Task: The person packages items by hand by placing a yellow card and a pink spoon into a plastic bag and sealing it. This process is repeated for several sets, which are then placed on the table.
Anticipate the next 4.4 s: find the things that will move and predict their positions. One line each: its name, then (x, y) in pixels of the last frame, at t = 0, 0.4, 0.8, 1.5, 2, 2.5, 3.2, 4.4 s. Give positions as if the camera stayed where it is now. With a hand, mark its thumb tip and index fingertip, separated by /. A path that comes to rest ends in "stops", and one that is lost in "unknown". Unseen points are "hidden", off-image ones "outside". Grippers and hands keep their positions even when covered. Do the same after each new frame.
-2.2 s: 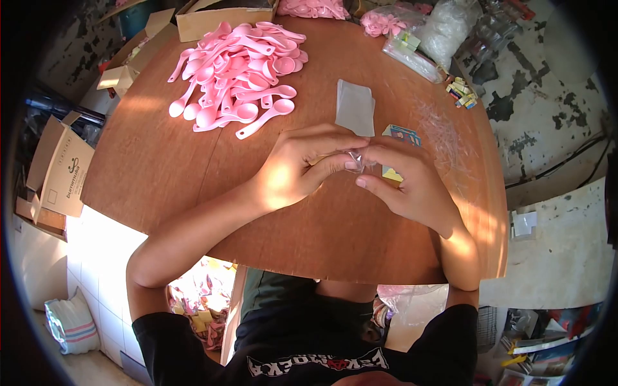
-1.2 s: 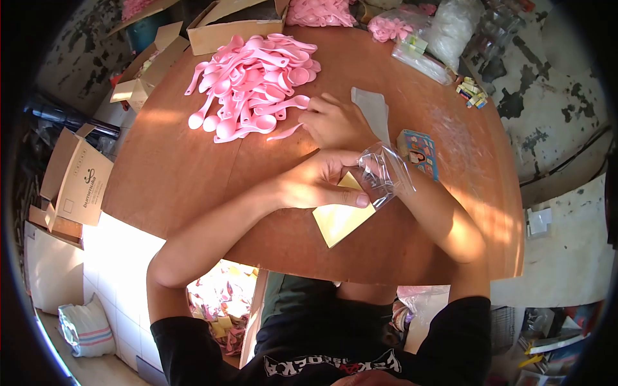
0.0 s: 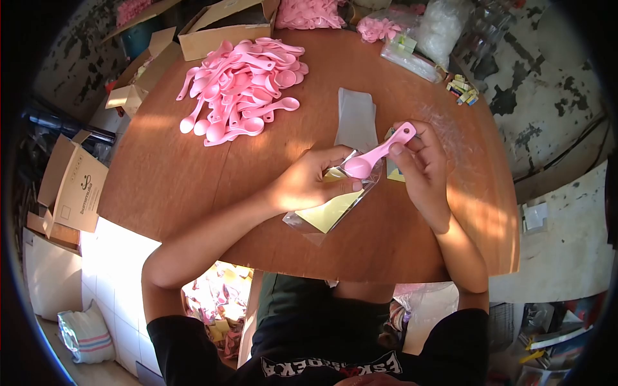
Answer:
clear plastic bag: (328, 203) (338, 205) (341, 200) (339, 217) (344, 220) (347, 186) (346, 189) (364, 179)
yellow card: (328, 207) (326, 216) (327, 217) (317, 233) (322, 239) (333, 212) (336, 209) (356, 192)
pink plastic spoon: (380, 152) (372, 166) (365, 172) (355, 199) (362, 206) (350, 169) (353, 171) (356, 167)
left hand: (360, 189)/(366, 167) (357, 173)/(366, 168) (353, 164)/(368, 165) (349, 184)/(365, 165) (350, 199)/(379, 173) (340, 153)/(354, 133) (339, 155)/(341, 117) (365, 194)/(365, 149)
right hand: (389, 148)/(394, 130) (386, 152)/(399, 136) (378, 157)/(387, 148) (376, 168)/(378, 158) (388, 173)/(394, 171) (521, 127)/(516, 128) (372, 148)/(366, 137) (387, 163)/(382, 155)

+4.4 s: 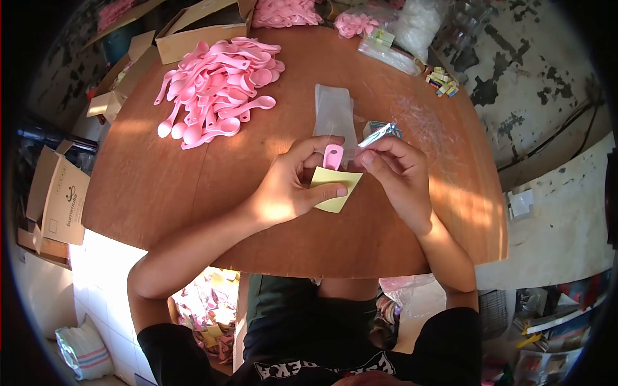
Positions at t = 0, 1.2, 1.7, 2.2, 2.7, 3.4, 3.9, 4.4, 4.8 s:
clear plastic bag: (342, 174) (343, 195) (340, 195) (305, 337) hidden hidden hidden hidden hidden
yellow card: (334, 187) (338, 207) (337, 205) hidden hidden hidden hidden hidden hidden
clear plastic bag: (334, 111) (334, 111) (334, 111) (334, 111) (334, 111) (334, 111) (334, 111) (333, 132) (331, 141)
left hand: (343, 188)/(341, 143) (316, 164)/(334, 161) (325, 175)/(332, 163) (283, 332)/(295, 326) (275, 326)/(272, 304) (307, 145)/(317, 136) (302, 156)/(316, 148) (301, 157)/(313, 151) (316, 156)/(319, 140)
right hand: (364, 156)/(359, 148) (370, 173)/(362, 169) (363, 178)/(358, 170) (378, 163)/(380, 144) (328, 185)/(338, 153) (330, 186)/(341, 156) (336, 177)/(345, 149) (350, 152)/(348, 142) (341, 177)/(340, 166)

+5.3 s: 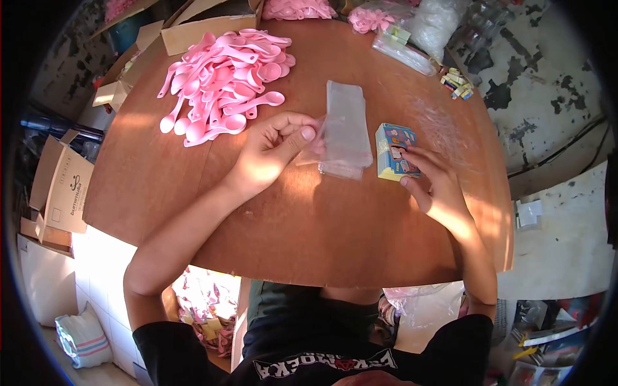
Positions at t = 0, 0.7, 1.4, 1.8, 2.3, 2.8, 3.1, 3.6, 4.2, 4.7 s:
clear plastic bag: (319, 143) (311, 133) (329, 187) (339, 180) (325, 180) (334, 165) (322, 201) (314, 218) (318, 205) (313, 205)
yellow card with blue printed front: (401, 150) (431, 140) (362, 154) (345, 172) (317, 188) (316, 183) (312, 215) (300, 231) (307, 220) (307, 216)
pink plastic spoon: (259, 101) (259, 101) (259, 101) (259, 101) (259, 101) (259, 101) (259, 101) (257, 103) (392, 88) (359, 134)
left hand: (309, 134)/(317, 127) (303, 131)/(308, 112) (328, 170)/(335, 160) (334, 174)/(345, 149) (331, 173)/(342, 143) (335, 180)/(341, 134) (333, 186)/(344, 144) (334, 215)/(356, 177) (333, 195)/(345, 154) (334, 191)/(344, 149)
right hand: (408, 176)/(408, 155) (448, 153)/(449, 146) (388, 137)/(387, 135) (369, 153)/(369, 145) (348, 176)/(338, 163) (346, 179)/(335, 164) (343, 187)/(328, 176) (270, 108)/(270, 98) (374, 96)/(377, 78) (356, 139)/(379, 90)

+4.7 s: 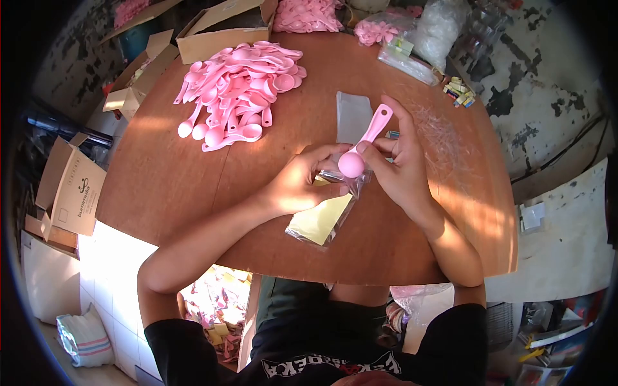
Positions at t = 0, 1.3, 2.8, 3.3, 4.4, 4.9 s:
clear plastic bag: (324, 207) (345, 204) (392, 251) (412, 260) (386, 239) (378, 199)
yellow card with blue printed front: (320, 216) (338, 221) (352, 264) (366, 270) (371, 257) (361, 216)
pink plastic spoon: (367, 140) (372, 158) (407, 231) (425, 258) (404, 241) (396, 207)
left hand: (345, 192)/(355, 153) (339, 150)/(360, 147) (407, 222)/(404, 217) (409, 235)/(411, 232) (376, 221)/(375, 174) (380, 229)/(358, 161)
right hand: (365, 143)/(385, 100) (374, 148)/(388, 125) (419, 201)/(422, 200) (429, 225)/(442, 219) (404, 215)/(397, 201) (404, 176)/(396, 166)

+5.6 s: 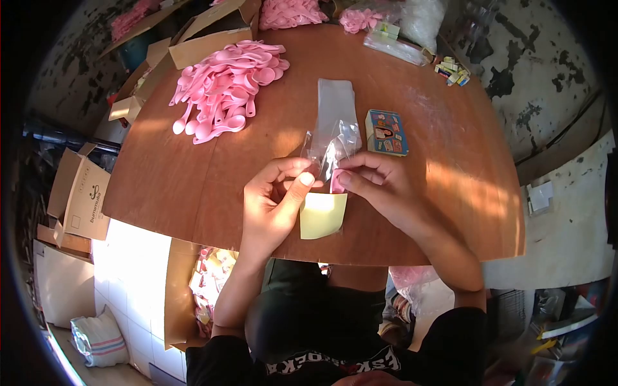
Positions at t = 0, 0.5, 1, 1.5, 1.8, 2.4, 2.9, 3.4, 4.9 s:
clear plastic bag: (326, 181) (320, 200) (317, 208) (316, 210) (316, 210) (311, 207) hidden hidden hidden
yellow card with blue printed front: (323, 215) (315, 217) (311, 222) (311, 223) (311, 223) (307, 223) (251, 297) hidden hidden
pink plastic spoon: (338, 182) (333, 185) (329, 190) (328, 191) (329, 191) (326, 190) hidden hidden hidden
left hand: (310, 179)/(308, 161) (300, 178)/(301, 166) (294, 185)/(298, 176) (292, 185)/(299, 178) (285, 184)/(297, 179) (297, 195)/(293, 164) (250, 290)/(242, 263) (289, 313)/(300, 284) (312, 148)/(315, 133)
right hand: (342, 175)/(335, 169) (344, 178)/(338, 168) (343, 186)/(334, 181) (346, 188)/(334, 187) (348, 189)/(335, 187) (333, 205)/(332, 188) (337, 174)/(337, 146) (333, 168)/(341, 140) (350, 143)/(349, 140)

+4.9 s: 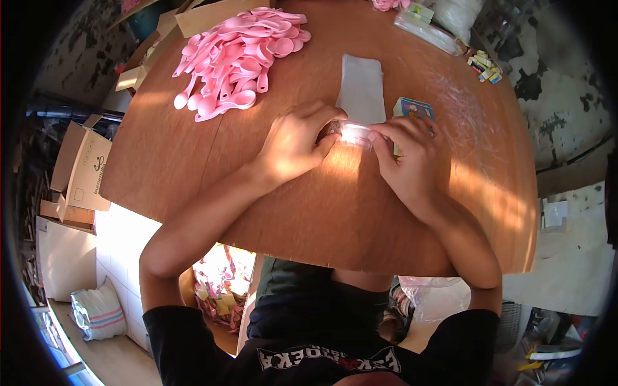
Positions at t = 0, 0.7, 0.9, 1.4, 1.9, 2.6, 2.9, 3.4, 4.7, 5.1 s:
clear plastic bag: (359, 101) (339, 118) (338, 112) (344, 135) (345, 152) (337, 138) (351, 130) (356, 140) (337, 153) (345, 153)
yellow card with blue printed front: (416, 112) (416, 112) (420, 127) (431, 115) (381, 129) (336, 161) (345, 148) (347, 160) (334, 156) (337, 159)
pink plastic spoon: hidden hidden hidden hidden hidden hidden hidden (267, 43) (429, 36) (405, 76)
left hand: (333, 136)/(339, 119) (330, 115)/(334, 105) (327, 107)/(334, 94) (337, 132)/(341, 106) (343, 146)/(353, 116) (344, 140)/(341, 87) (349, 149)/(350, 116) (352, 161)/(358, 123) (352, 150)/(352, 125) (360, 157)/(355, 129)
right hand: (379, 136)/(379, 132) (419, 153)/(421, 124) (427, 163)/(426, 146) (467, 122)/(467, 111) (407, 119)/(408, 111) (351, 138)/(343, 128) (352, 47)/(342, 45) (274, 47)/(258, 34) (458, 35)/(450, 32) (426, 56)/(421, 49)

